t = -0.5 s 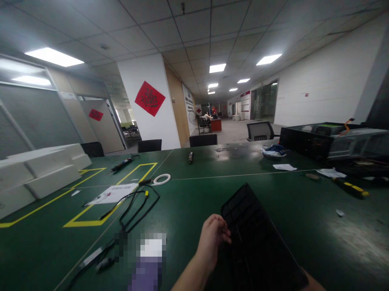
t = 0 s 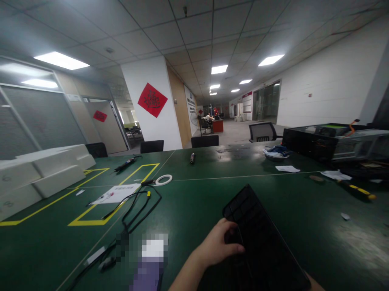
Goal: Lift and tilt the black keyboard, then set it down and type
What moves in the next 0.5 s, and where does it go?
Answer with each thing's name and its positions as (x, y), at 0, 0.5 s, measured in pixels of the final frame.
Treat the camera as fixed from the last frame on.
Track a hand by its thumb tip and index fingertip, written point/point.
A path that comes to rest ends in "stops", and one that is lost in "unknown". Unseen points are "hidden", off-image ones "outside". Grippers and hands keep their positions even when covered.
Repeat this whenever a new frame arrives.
black keyboard: (260, 242) (204, 199)
left hand: (243, 252)/(240, 230) (197, 205)/(194, 206)

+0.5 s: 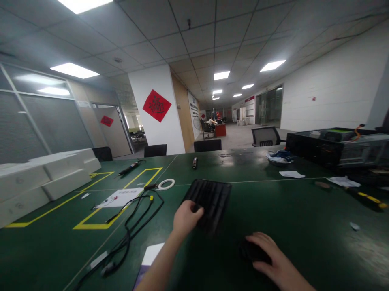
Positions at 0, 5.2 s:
black keyboard: (207, 205) (257, 232)
left hand: (200, 211)/(196, 211) (234, 239)/(229, 228)

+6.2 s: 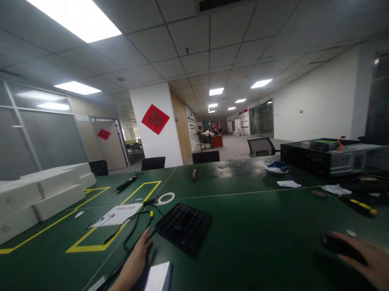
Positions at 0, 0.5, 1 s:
left hand: (147, 249)/(149, 230) (144, 256)/(148, 257) (172, 223)/(173, 226)

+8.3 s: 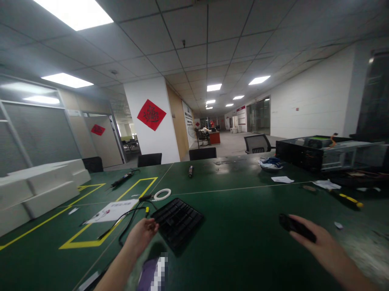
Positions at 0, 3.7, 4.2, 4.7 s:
black keyboard: (177, 222) (264, 257) (263, 257) (241, 242)

